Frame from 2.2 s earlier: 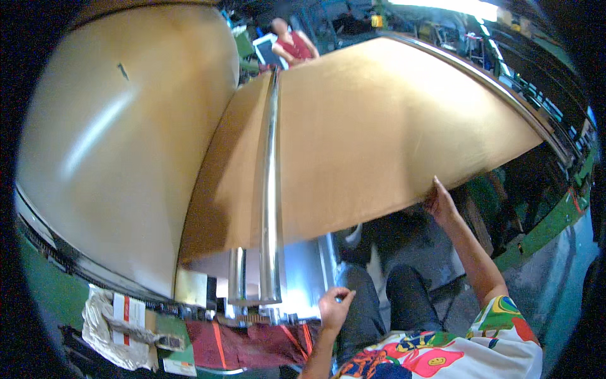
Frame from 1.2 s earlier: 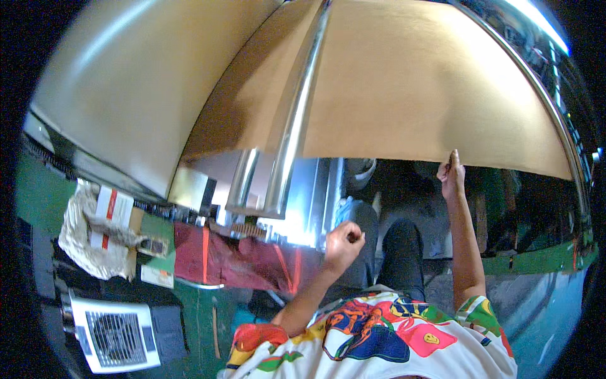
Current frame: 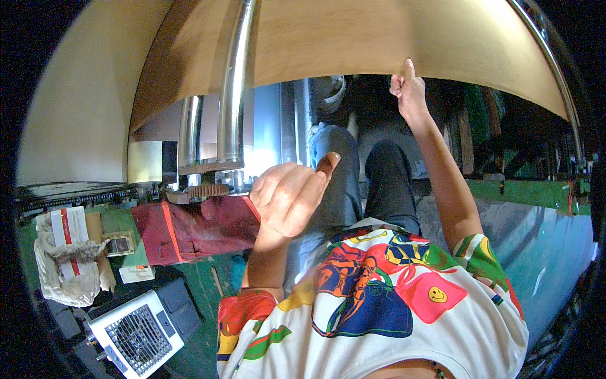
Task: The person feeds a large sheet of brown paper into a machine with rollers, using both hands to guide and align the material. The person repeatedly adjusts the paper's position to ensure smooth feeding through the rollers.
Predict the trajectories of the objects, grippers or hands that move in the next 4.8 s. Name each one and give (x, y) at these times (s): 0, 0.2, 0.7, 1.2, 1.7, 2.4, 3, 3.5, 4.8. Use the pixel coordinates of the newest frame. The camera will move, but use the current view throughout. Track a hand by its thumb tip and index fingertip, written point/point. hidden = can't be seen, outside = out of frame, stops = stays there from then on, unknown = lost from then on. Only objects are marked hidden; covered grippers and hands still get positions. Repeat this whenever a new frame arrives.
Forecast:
large brown paper sheet: (322, 27) (322, 26) (361, 3) outside outside outside outside outside outside
left hand: (327, 163)/(320, 175) (323, 164)/(325, 160) (302, 117)/(294, 97) (303, 124)/(301, 125) (225, 119)/(215, 109) (293, 73)/(304, 77) (273, 75)/(283, 76) (253, 78)/(265, 75) (290, 67)/(294, 64)
right hand: (407, 61)/(399, 75) (401, 61)/(391, 73) (386, 64)/(373, 83) (364, 72)/(357, 91) (352, 67)/(344, 88) (326, 66)/(317, 91) (443, 63)/(435, 76) (434, 61)/(421, 75) (392, 56)/(380, 69)

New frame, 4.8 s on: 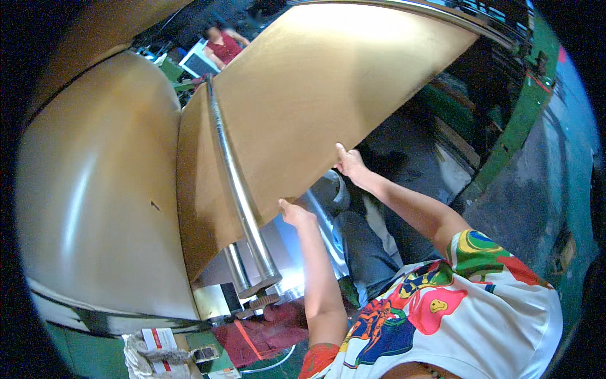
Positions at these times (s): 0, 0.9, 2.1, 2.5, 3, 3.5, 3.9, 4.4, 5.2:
large brown paper sheet: (289, 106) (296, 101) (307, 96) (308, 101) (307, 96) (304, 102) (310, 98) (298, 106) (267, 133)
left hand: (280, 198)/(284, 194) (297, 183)/(309, 183) (324, 160)/(339, 162) (325, 162)/(339, 173) (341, 120)/(333, 116) (332, 125)/(324, 120) (336, 175)/(335, 179) (319, 165)/(330, 165) (311, 177)/(324, 178)
right hand: (337, 145)/(337, 160) (366, 120)/(370, 131) (365, 125)/(368, 139) (367, 120)/(368, 137) (358, 131)/(356, 143) (351, 140)/(347, 147) (344, 146)/(340, 152) (335, 150)/(332, 164) (330, 174)/(334, 192)

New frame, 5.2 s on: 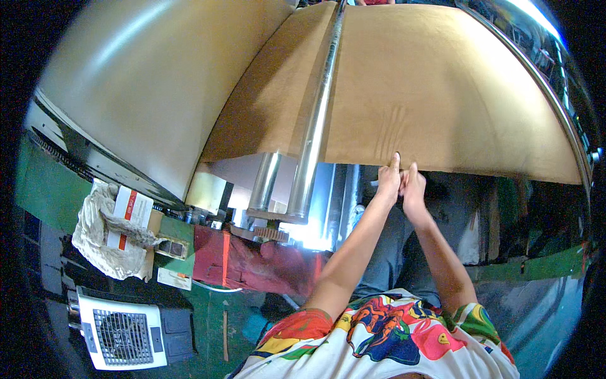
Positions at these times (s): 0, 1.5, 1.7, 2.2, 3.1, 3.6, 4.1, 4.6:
large brown paper sheet: (390, 85) (428, 97) (424, 92) (422, 99) (413, 106) (409, 109) (403, 113) (395, 117)
left hand: (396, 154)/(404, 164) (353, 148)/(363, 151) (346, 148)/(355, 146) (400, 154)/(405, 166) (382, 161)/(391, 165) (391, 166)/(429, 163) (387, 169)/(431, 169) (397, 169)/(432, 176)
right hand: (414, 166)/(404, 183) (467, 151)/(456, 154) (464, 153)/(453, 164) (455, 154)/(443, 165) (435, 150)/(423, 163) (425, 148)/(414, 159) (415, 150)/(406, 159) (399, 153)/(392, 162)

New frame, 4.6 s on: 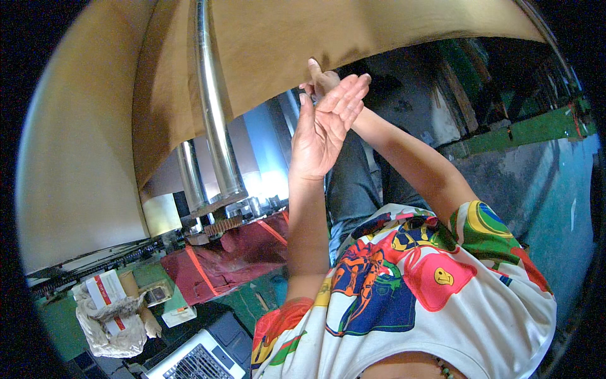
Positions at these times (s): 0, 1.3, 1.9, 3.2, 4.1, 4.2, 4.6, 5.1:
large brown paper sheet: (289, 33) (284, 38) (292, 19) (291, 23) (259, 19) (258, 18) (272, 22) (269, 26)
left hand: (302, 92)/(356, 78) (247, 123)/(304, 93) (265, 115)/(298, 81) (304, 123)/(304, 126) (297, 128)/(296, 124) (290, 130)/(288, 127) (254, 137)/(251, 130) (247, 132)/(241, 119)
right hand: (312, 68)/(311, 81) (282, 90)/(288, 100) (423, 30)/(417, 40) (393, 38)/(387, 52) (375, 43)/(368, 55) (371, 44)/(365, 57) (359, 47)/(352, 65) (343, 53)/(338, 71)

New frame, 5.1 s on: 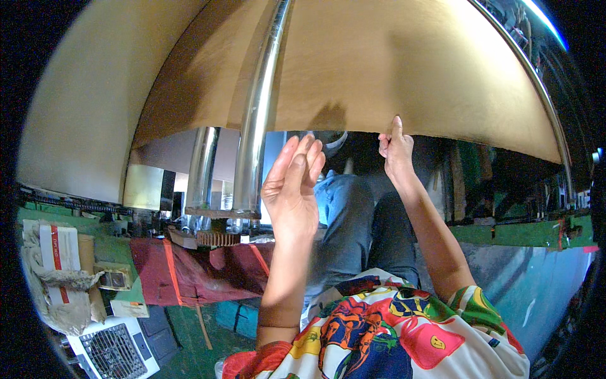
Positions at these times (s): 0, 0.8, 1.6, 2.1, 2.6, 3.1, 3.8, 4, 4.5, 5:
large brown paper sheet: (346, 59) (330, 42) (338, 40) (354, 38) (385, 36) (393, 34) (396, 31) (397, 31) (399, 30) (411, 39)
left hand: (298, 157)/(296, 140) (309, 174)/(299, 170) (254, 210)/(233, 204) (251, 210)/(231, 205) (249, 211)/(229, 204) (251, 212)/(233, 206) stops
right hand: (398, 118)/(385, 133) (375, 115)/(366, 134) (454, 118)/(448, 128) (441, 118)/(435, 130) (424, 118)/(414, 132) (409, 118)/(398, 132) (383, 117)/(371, 133) (378, 115)/(368, 131) (438, 118)/(432, 129) (432, 118)/(425, 131)

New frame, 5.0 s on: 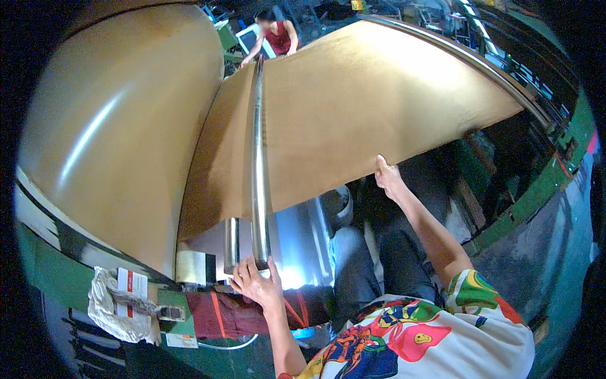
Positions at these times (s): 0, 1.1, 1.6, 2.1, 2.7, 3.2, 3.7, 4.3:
large brown paper sheet: (336, 109) (321, 117) (322, 114) (325, 113) (337, 113) (335, 115) (332, 113) (374, 117)
left hand: (267, 261)/(252, 260) (311, 184)/(313, 183) (315, 178)/(314, 179) (324, 180)/(322, 181) (309, 182)/(310, 185) (295, 189)/(302, 191) (338, 176)/(336, 173) (318, 190)/(319, 188)
right hand: (378, 157)/(377, 169) (358, 167)/(357, 171) (347, 170)/(344, 177) (366, 166)/(368, 175) (385, 154)/(383, 168) (374, 162)/(371, 174) (365, 167)/(359, 182) (382, 161)/(379, 170)

